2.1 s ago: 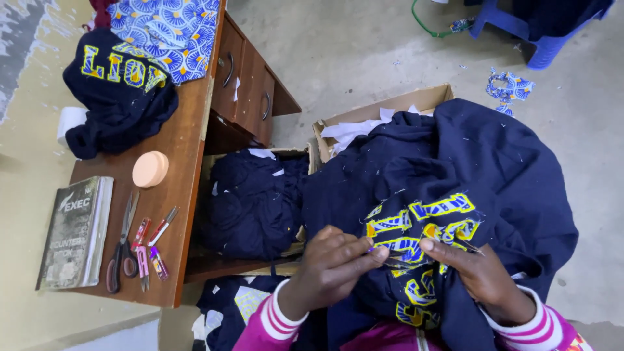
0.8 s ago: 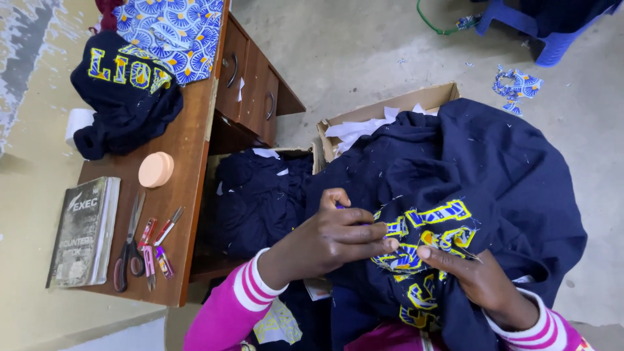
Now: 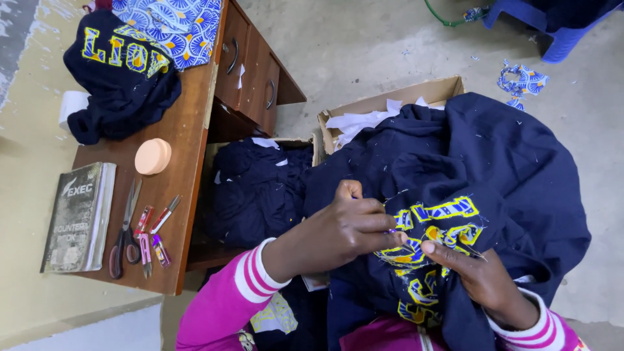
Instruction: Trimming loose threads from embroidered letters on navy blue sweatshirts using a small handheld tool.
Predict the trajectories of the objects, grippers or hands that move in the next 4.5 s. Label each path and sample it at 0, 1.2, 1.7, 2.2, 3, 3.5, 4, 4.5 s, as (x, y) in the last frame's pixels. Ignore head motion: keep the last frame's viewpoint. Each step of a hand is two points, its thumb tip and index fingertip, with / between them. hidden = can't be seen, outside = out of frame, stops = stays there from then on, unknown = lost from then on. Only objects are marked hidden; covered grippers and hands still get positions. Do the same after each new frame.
purple thread snips: (392, 232) (379, 235) (381, 233) (383, 234) (381, 234) (395, 260) (389, 249) (387, 249)
left hand: (391, 238)/(401, 241) (390, 246)/(390, 234) (389, 247)/(390, 233) (385, 240)/(391, 234) (386, 240)/(393, 234) (404, 267)/(410, 255) (398, 251)/(403, 245) (394, 251)/(401, 247)
right hand: (441, 260)/(425, 246) (465, 241)/(451, 221) (466, 243)/(452, 221) (464, 243)/(454, 221) (465, 244)/(453, 222) (463, 242)/(452, 218) (458, 243)/(448, 217) (454, 242)/(446, 216)

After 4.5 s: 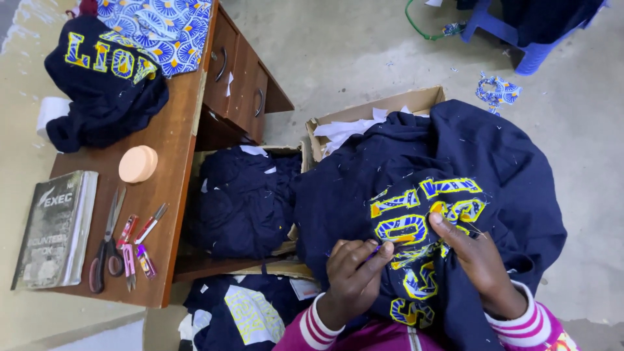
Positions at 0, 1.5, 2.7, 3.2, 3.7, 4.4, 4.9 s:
purple thread snips: (377, 250) (381, 250) (403, 248) (403, 247) (402, 248) (401, 244) (410, 251)
left hand: (385, 251)/(391, 246) (401, 254)/(396, 240) (408, 249)/(401, 239) (407, 248)/(402, 239) (405, 249)/(401, 239) (400, 248)/(400, 236) (411, 256)/(406, 241)
right hand: (441, 242)/(433, 216) (438, 241)/(425, 222) (434, 257)/(426, 242) (426, 239)/(429, 219) (425, 244)/(429, 222) (432, 246)/(432, 222) (480, 252)/(467, 233)

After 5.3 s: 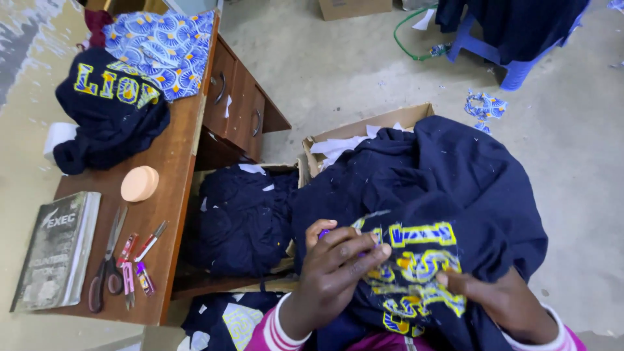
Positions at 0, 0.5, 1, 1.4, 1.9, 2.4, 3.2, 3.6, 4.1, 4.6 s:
navy sweatshirt with yellow-edged letters: (424, 219) (422, 223) (423, 225) (426, 226) (425, 229) (419, 230) stops
purple thread snips: (363, 253) (382, 266) (383, 264) (393, 265) (390, 271) stops
left hand: (368, 255)/(387, 249) (373, 269)/(393, 265) (391, 277)/(399, 257) (394, 278)/(402, 261) (391, 282)/(402, 266) (392, 287)/(402, 274) (397, 276)/(398, 276) (394, 281)/(401, 273) (391, 281)/(403, 271) (389, 288)/(402, 273)
right hand: (452, 285)/(433, 262) (441, 295)/(426, 260) (437, 282)/(438, 238) (434, 288)/(440, 237) (426, 295)/(428, 248) (426, 297)/(433, 244) (428, 288)/(428, 244) (426, 287)/(426, 246) (427, 287)/(424, 250) (424, 286)/(422, 243)

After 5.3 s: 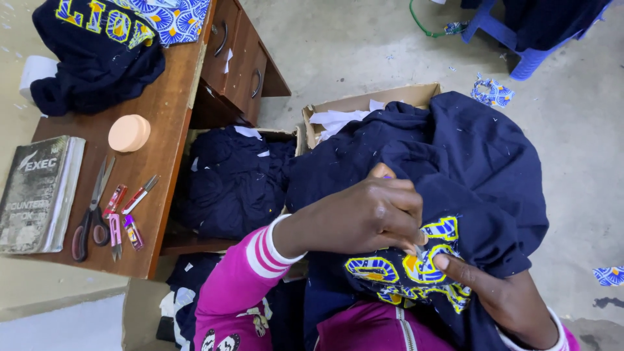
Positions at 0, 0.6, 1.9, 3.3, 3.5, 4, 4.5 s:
navy sweatshirt with yellow-edged letters: (433, 205) (436, 202) (427, 203) (421, 206) (423, 206) (439, 185) (466, 169)
purple thread snips: (411, 242) (417, 237) (415, 256) (403, 252) (376, 241) (382, 263) (252, 181)
left hand: (419, 251)/(418, 246) (420, 247)/(430, 233) (425, 259)/(404, 237) (407, 257)/(394, 236) (381, 245)/(373, 219) (425, 272)/(401, 223) (284, 155)/(280, 144)
right hand: (440, 265)/(442, 224) (452, 249)/(446, 214) (452, 229)/(456, 202) (440, 243)/(450, 215) (444, 242)/(445, 206) (484, 147)/(462, 133) (389, 282)/(387, 232)

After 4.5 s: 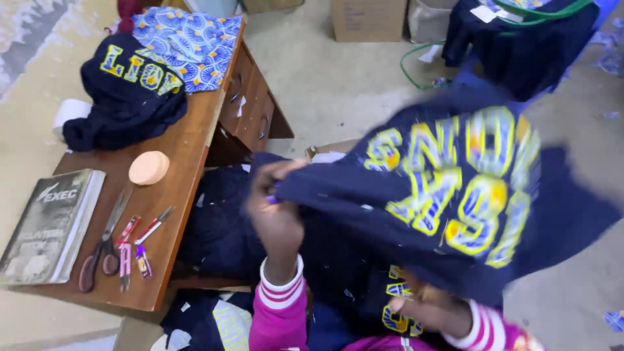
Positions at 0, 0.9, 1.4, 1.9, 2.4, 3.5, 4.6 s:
navy sweatshirt with yellow-edged letters: (453, 190) (406, 223) (421, 210) (437, 229) (431, 230) (451, 231) (454, 229)
purple thread snips: (272, 199) (276, 221) (250, 210) (337, 155) (334, 223) (408, 285) (393, 288)
left hand: (300, 177)/(297, 168) (297, 214)/(303, 208) (273, 196)/(285, 185) (352, 160)/(354, 144) (348, 213)/(347, 196) (421, 291)/(417, 259) (400, 295)/(398, 269)
right hand: (392, 300)/(388, 253) (404, 255)/(418, 229) (501, 271)/(515, 208) (436, 329)/(420, 297) (454, 300)/(452, 271) (458, 325)/(446, 283) (453, 345)/(466, 307)

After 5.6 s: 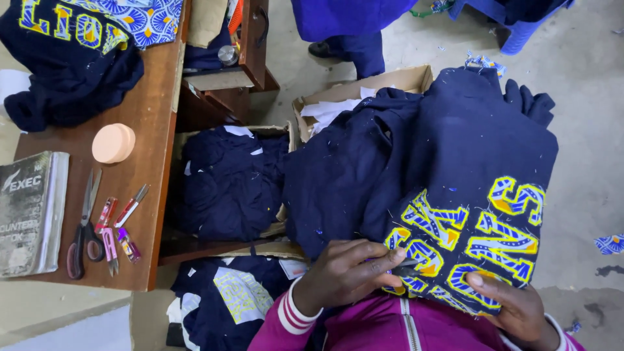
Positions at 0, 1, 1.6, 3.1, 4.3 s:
navy sweatshirt with yellow-edged letters: (463, 190) (463, 192) (464, 189) (450, 191) (449, 192)
purple thread snips: (400, 269) (400, 264) (403, 262) (401, 264) (379, 263)
left hand: (400, 282)/(403, 255) (398, 275)/(402, 253) (402, 274)/(403, 252) (408, 275)/(392, 256) (396, 270)/(381, 259)
right hand: (465, 312)/(473, 277) (468, 313)/(474, 280) (462, 310)/(472, 279) (458, 280)/(455, 242) (462, 285)/(456, 238)

